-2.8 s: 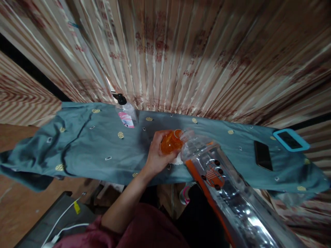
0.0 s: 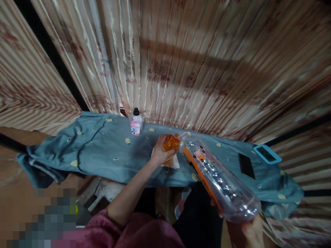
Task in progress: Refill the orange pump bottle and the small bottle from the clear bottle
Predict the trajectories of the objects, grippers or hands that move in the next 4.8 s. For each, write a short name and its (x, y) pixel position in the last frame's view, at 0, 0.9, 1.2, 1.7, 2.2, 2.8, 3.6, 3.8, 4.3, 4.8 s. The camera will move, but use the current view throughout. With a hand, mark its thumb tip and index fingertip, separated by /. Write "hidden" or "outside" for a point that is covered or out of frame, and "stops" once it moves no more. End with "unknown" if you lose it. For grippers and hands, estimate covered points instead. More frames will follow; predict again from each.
right hand: (243, 217)/(236, 184) (243, 217)/(236, 184) (240, 211)/(237, 185) (237, 211)/(237, 187) stops

